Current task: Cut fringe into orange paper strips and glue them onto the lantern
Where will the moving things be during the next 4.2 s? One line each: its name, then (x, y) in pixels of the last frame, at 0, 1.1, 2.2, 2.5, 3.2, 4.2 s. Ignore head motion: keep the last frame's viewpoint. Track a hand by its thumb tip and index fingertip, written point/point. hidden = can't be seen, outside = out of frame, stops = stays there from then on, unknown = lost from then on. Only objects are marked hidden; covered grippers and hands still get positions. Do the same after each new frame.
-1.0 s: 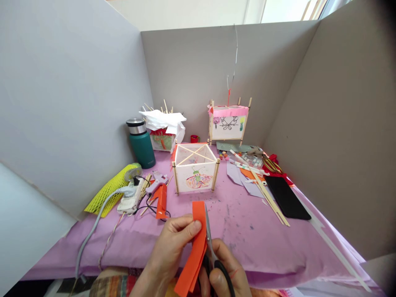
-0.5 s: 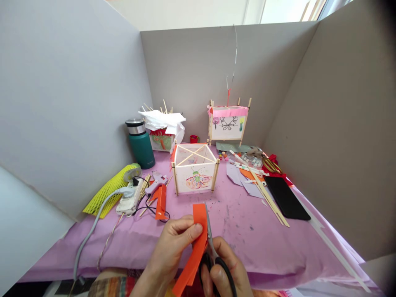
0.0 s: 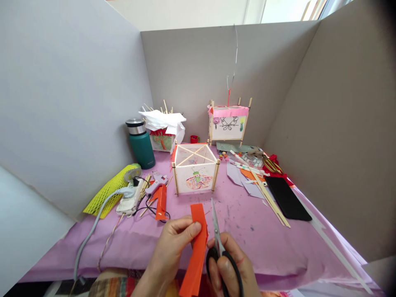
black-handled scissors: (218, 246) (233, 211) (238, 212) stops
orange paper strip: (198, 247) (200, 245) (208, 217) (206, 221) (202, 222) (201, 218)
left hand: (202, 224)/(202, 240) (205, 221)/(201, 233) (197, 211)/(199, 214) (196, 210)/(198, 199) (191, 205)/(196, 215) (199, 210)/(198, 219)
right hand: (221, 249)/(210, 247) (235, 215)/(228, 212) (221, 234)/(223, 244) (218, 238)/(221, 247) (214, 240)/(215, 251) (211, 236)/(211, 246)

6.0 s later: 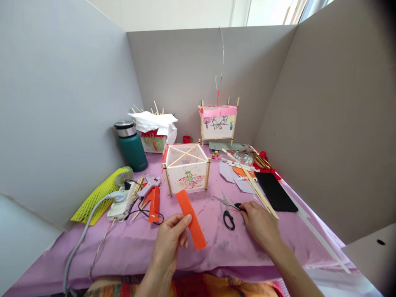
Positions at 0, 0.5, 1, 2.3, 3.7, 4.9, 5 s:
black-handled scissors: (230, 209) (233, 206) (213, 218) (218, 217) (238, 214) stops
orange paper strip: (191, 219) (190, 219) (205, 234) (195, 228) (189, 216) (195, 196) (189, 195)
paper lantern with orange fringe and crossed sticks: (187, 168) (187, 168) (187, 168) (187, 168) (187, 168) (198, 166) (198, 166)
left hand: (192, 215)/(189, 224) (190, 216)/(187, 223) (206, 225)/(202, 235) (199, 222)/(193, 228) (190, 213)/(188, 217) (196, 195)/(194, 200) (191, 193)/(190, 198)
right hand: (244, 209)/(241, 209) (249, 214)/(247, 211) (226, 227)/(225, 225) (221, 221)/(218, 204) (217, 171)/(216, 168) (215, 182)/(209, 184) (215, 183)/(209, 185)

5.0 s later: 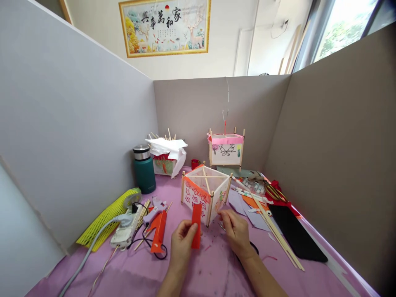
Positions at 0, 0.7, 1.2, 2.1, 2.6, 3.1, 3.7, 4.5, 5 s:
black-handled scissors: (254, 247) (254, 247) (254, 247) (254, 247) (254, 247) (254, 247) (254, 247) (254, 247) (236, 251)
orange paper strip: (196, 225) (190, 211) (197, 212) (199, 203) (207, 219) (206, 223) (205, 223) (196, 233) (190, 232)
orange paper strip: hidden hidden hidden (176, 198) (183, 213) (183, 217) (185, 212) (183, 223) (182, 232)
left hand: (198, 223)/(197, 229) (191, 210)/(188, 214) (193, 212)/(191, 216) (185, 201)/(183, 202) (182, 210)/(185, 216) (193, 226)/(189, 223) (185, 221)/(187, 221) (200, 228)/(197, 233) (192, 227)/(190, 236)
right hand: (223, 214)/(217, 215) (215, 212)/(217, 216) (203, 209)/(206, 220) (205, 206)/(200, 220) (214, 219)/(212, 231) (201, 228)/(203, 238) (207, 226)/(207, 238) (205, 230)/(203, 240) (244, 247)/(241, 248)

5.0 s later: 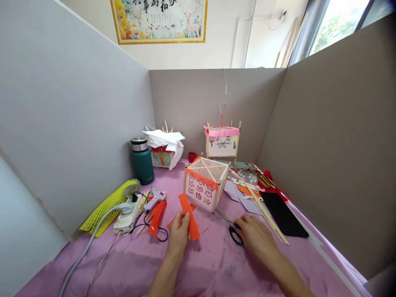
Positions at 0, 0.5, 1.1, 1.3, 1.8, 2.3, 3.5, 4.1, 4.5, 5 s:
black-handled scissors: (232, 227) (240, 234) (222, 232) (217, 216) (208, 230) stops
orange paper strip: (189, 216) (189, 216) (188, 213) (187, 207) (188, 206) (190, 205) (190, 206) (192, 207) stops
orange paper strip: (182, 216) (181, 217) (192, 208) (186, 213) (172, 225) stops
left hand: (191, 211)/(189, 220) (191, 213)/(188, 221) (194, 215)/(191, 221) (194, 208)/(192, 214) (195, 205)/(193, 209) (196, 205)/(195, 210) (195, 205)/(195, 210) (198, 207)/(197, 212) stops
right hand: (238, 228)/(235, 229) (246, 241)/(240, 235) (225, 233)/(218, 222) (213, 221)/(210, 209) (206, 243)/(202, 225) (206, 241)/(203, 225) (207, 242)/(203, 226) (206, 240)/(204, 227) (208, 238)/(204, 226) (206, 241)/(204, 228)

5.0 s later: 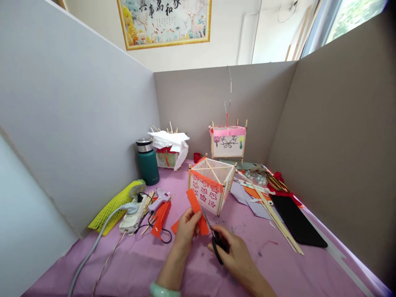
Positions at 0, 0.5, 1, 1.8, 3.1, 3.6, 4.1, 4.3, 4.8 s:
black-handled scissors: (214, 236) (215, 234) (214, 233) (212, 233) (219, 228) (215, 230) (209, 221) (210, 222) (213, 234)
orange paper strip: (198, 211) (192, 217) (196, 224) hidden (190, 225) (191, 211) stops
left hand: (203, 211)/(202, 214) (200, 218)/(198, 217) (203, 232)/(201, 224) unknown
right hand: (210, 245)/(208, 232) (211, 240)/(210, 227) (210, 236)/(210, 224) (207, 235)/(208, 220) (213, 232)/(214, 216) (210, 239)/(210, 221) (206, 227)/(204, 216) (206, 226)/(205, 217) (207, 245)/(208, 229)

